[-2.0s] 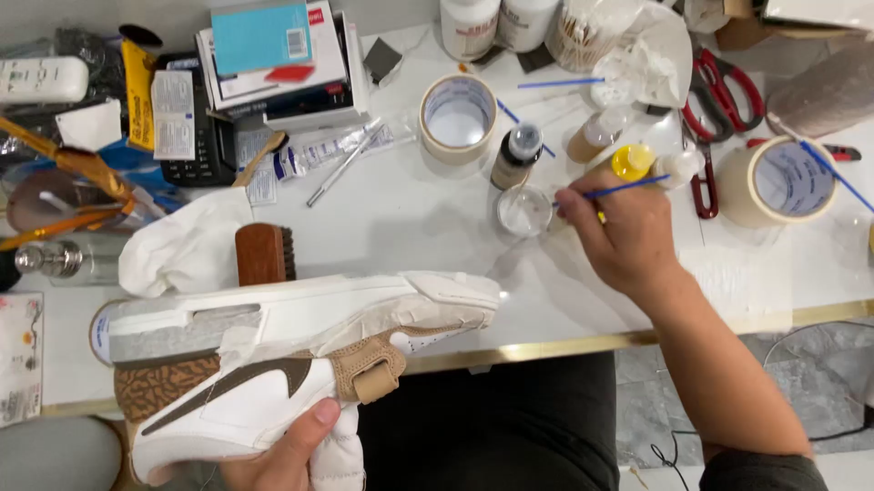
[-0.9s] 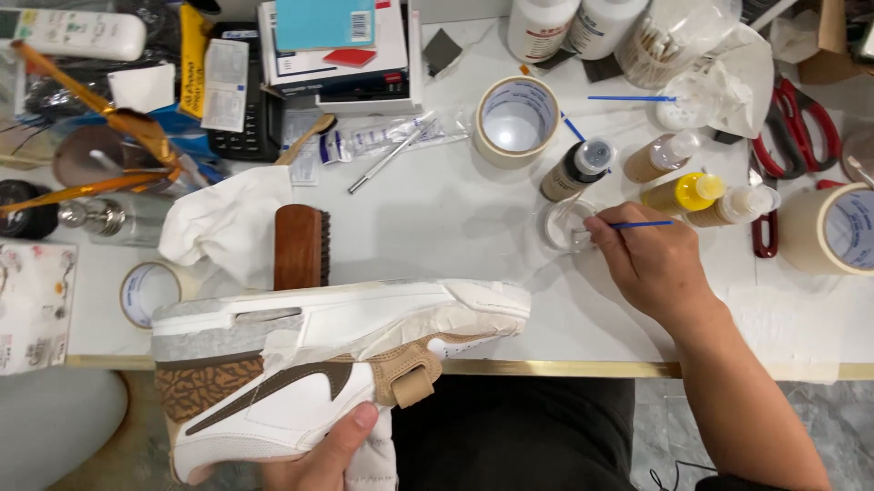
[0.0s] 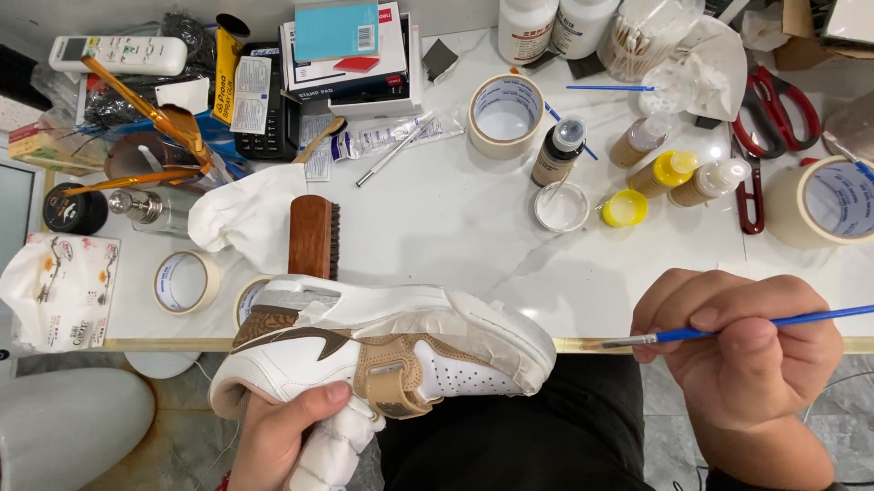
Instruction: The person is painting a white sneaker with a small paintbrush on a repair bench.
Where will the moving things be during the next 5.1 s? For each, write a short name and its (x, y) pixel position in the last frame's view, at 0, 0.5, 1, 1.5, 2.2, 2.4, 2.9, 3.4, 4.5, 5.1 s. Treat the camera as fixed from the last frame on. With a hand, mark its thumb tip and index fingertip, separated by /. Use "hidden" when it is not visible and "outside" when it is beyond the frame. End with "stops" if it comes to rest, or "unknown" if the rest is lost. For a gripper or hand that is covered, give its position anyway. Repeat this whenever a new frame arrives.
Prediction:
white and brown sneaker: (380, 355) (352, 383) (368, 361) (370, 362) stops
small blue paintbrush: (744, 327) (677, 385) (715, 374) (693, 321) (677, 363) (688, 374) (678, 377) (669, 389) (683, 400) (705, 402)
left hand: (334, 387)/(342, 337) (380, 440)/(370, 395) (335, 400)/(332, 349) (338, 403)/(333, 344) (340, 412)/(341, 360) (335, 404)/(342, 360) (331, 405)/(336, 351) (331, 408)/(339, 357) (316, 389)/(325, 342) (309, 380)/(323, 340)
right hand: (762, 328)/(717, 317) (643, 368)/(633, 347) (717, 366)/(694, 366) (649, 332)/(632, 340) (638, 361)/(620, 357) (668, 372)/(650, 373) (628, 382)/(621, 387) (621, 390)/(618, 391) (626, 414)/(622, 398) (627, 420)/(630, 413)

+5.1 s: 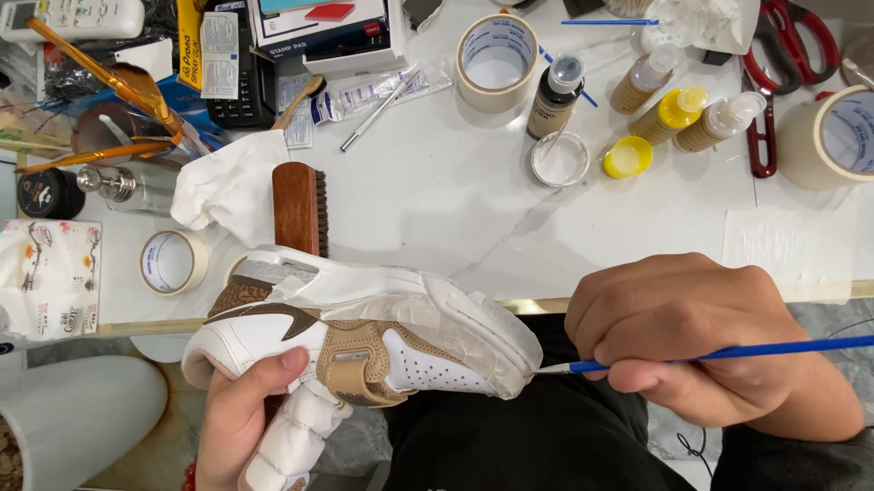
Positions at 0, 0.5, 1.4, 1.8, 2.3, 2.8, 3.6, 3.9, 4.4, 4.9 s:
white and brown sneaker: (358, 334) (362, 338) (357, 346) (362, 350) (362, 356) (358, 359) (356, 353) (343, 350) (349, 343) (345, 341)
small blue paintbrush: (703, 355) (691, 327) (648, 282) (614, 250) (603, 245) (596, 228) (643, 329) (609, 139) (576, 138) (686, 137)
left hand: (293, 349)/(308, 308) (302, 353)/(312, 315) (329, 387)/(321, 325) (339, 393)/(337, 328) (346, 408)/(346, 344) (351, 415)/(357, 355) (358, 410)/(365, 360) (352, 396)/(351, 353) (358, 385)/(358, 348) (354, 382)/(355, 347)
right hand: (615, 377)/(621, 369) (602, 350)/(612, 343) (576, 327)/(587, 337) (537, 308)/(551, 316) (526, 304)/(541, 312) (542, 278)/(544, 289) (595, 333)/(595, 317) (564, 135)/(580, 148) (544, 143)/(557, 153) (657, 132)/(648, 166)

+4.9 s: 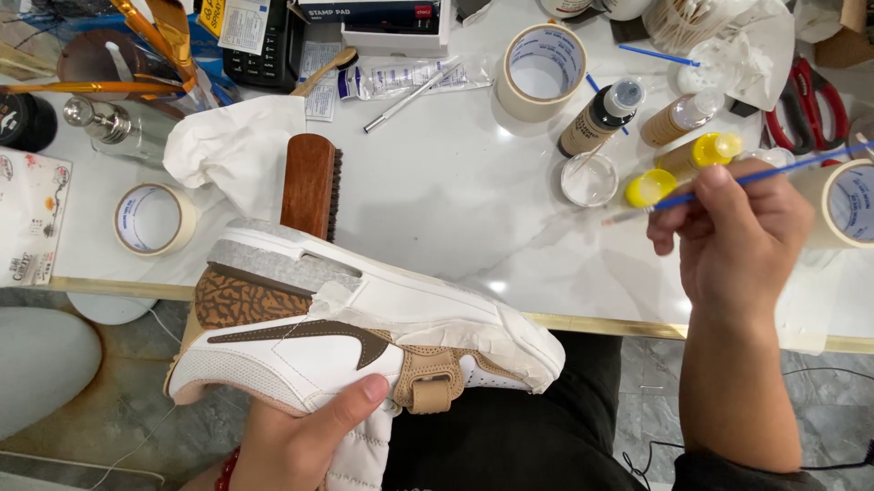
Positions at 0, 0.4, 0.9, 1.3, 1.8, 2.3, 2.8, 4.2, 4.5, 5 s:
small blue paintbrush: (737, 181) (696, 374) (692, 420) (697, 439) (693, 419) (693, 414) (699, 427) (711, 433) (710, 447) (712, 447)
left hand: (374, 381)/(373, 342) (379, 403)/(382, 366) (373, 412)/(375, 361) (369, 413)/(375, 359) (364, 414)/(365, 344) (362, 417)/(364, 355) (364, 421)/(367, 364) (345, 400)/(326, 334) (335, 395)/(325, 329) (341, 396)/(331, 329)
right hand: (709, 171)/(693, 203) (669, 368)/(659, 344) (625, 413)/(627, 377) (645, 438)/(637, 395) (675, 434)/(660, 394) (653, 422)/(646, 385) (636, 422)/(633, 387) (656, 421)/(645, 387) (643, 446)/(637, 411) (647, 440)/(639, 403)

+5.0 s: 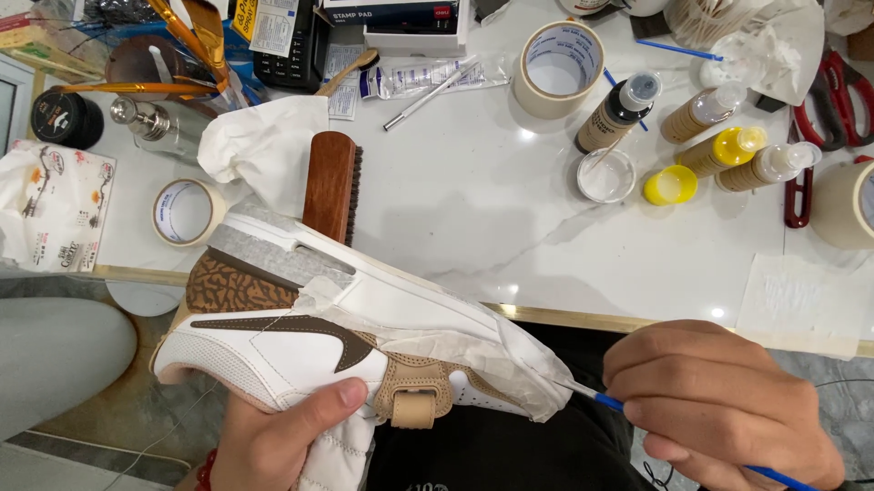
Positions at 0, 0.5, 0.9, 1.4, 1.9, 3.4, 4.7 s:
white and brown sneaker: (362, 331) (360, 331) (356, 328) (357, 323) (347, 319) (344, 308) (352, 334)
small blue paintbrush: (710, 446) (698, 450) (700, 455) (699, 450) (683, 459) (725, 424) (712, 446)
left hand: (348, 389)/(341, 325) (352, 389)/(356, 328) (344, 385)/(341, 318) (340, 375)/(343, 324) (325, 365)/(337, 319) (295, 336)/(308, 293) (322, 381)/(315, 308)
right hand: (645, 438)/(638, 401) (639, 444)/(629, 412) (636, 459)/(636, 422) (639, 457)/(635, 413) (614, 461)/(622, 424) (639, 430)/(629, 399) (624, 433)/(613, 391)

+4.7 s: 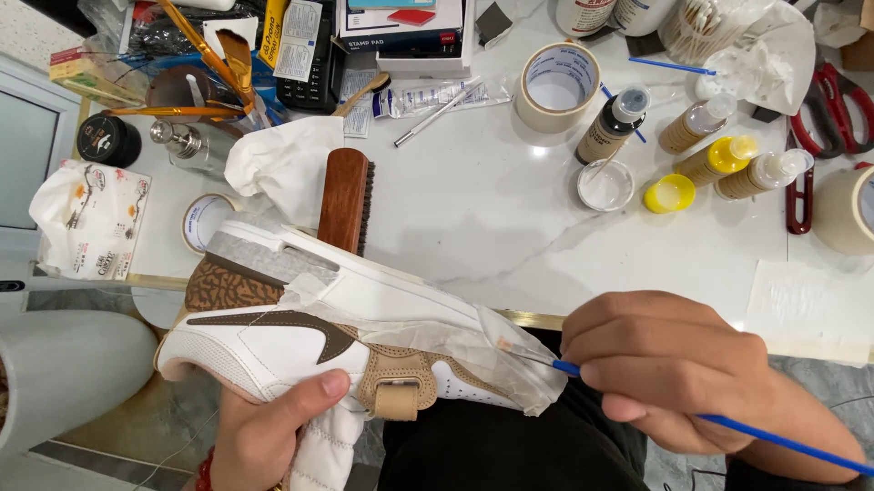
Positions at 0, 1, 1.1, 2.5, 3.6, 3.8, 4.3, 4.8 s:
small blue paintbrush: (683, 411) (709, 465) (710, 435) (645, 427) (661, 411) (634, 422) (639, 433) (639, 436)
left hand: (331, 376)/(325, 309) (311, 366)/(323, 312) (323, 371)/(326, 314) (371, 418)/(372, 375) (379, 418)/(385, 378) (376, 415)/(382, 373) (375, 416)/(380, 380) (363, 401)/(368, 362)
right hand: (603, 402)/(594, 367) (649, 449)/(662, 430) (645, 427)/(661, 405) (601, 424)/(599, 390) (574, 397)/(584, 363) (589, 425)/(590, 389) (591, 430)/(586, 396) (585, 439)/(595, 400)

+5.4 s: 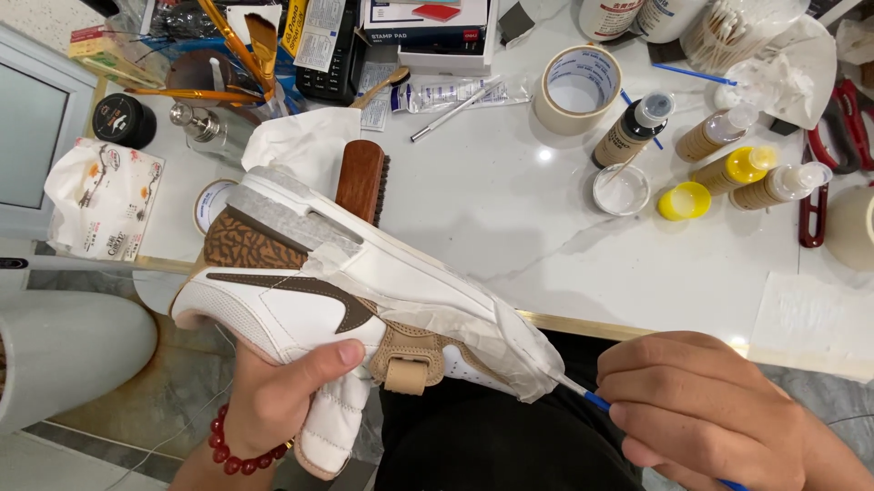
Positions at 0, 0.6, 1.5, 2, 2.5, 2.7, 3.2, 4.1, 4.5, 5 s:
white and brown sneaker: (369, 297) (369, 294) (371, 296) (361, 288) (352, 268) (355, 262) (368, 275) (380, 299) (380, 304) (375, 315)
small blue paintbrush: (662, 439) (698, 435) (678, 441) (656, 454) (663, 464) (712, 403) (716, 348) (687, 266) (661, 236) (638, 234)
left hand: (344, 350)/(346, 299) (344, 345)/(344, 287) (363, 347)/(367, 294) (345, 325)/(346, 259) (307, 285)/(320, 224) (310, 277)/(328, 235) (319, 281)/(334, 228) (348, 330)/(353, 271) (357, 348)/(362, 292) (365, 372)/(371, 331)
right hand: (614, 439)/(624, 402) (619, 421)/(620, 383) (614, 432)/(613, 393) (605, 459)/(611, 420) (622, 458)/(628, 422) (668, 401)/(655, 381) (645, 348)/(637, 341) (619, 302)/(613, 319) (601, 267)/(594, 290) (588, 260)/(581, 279)

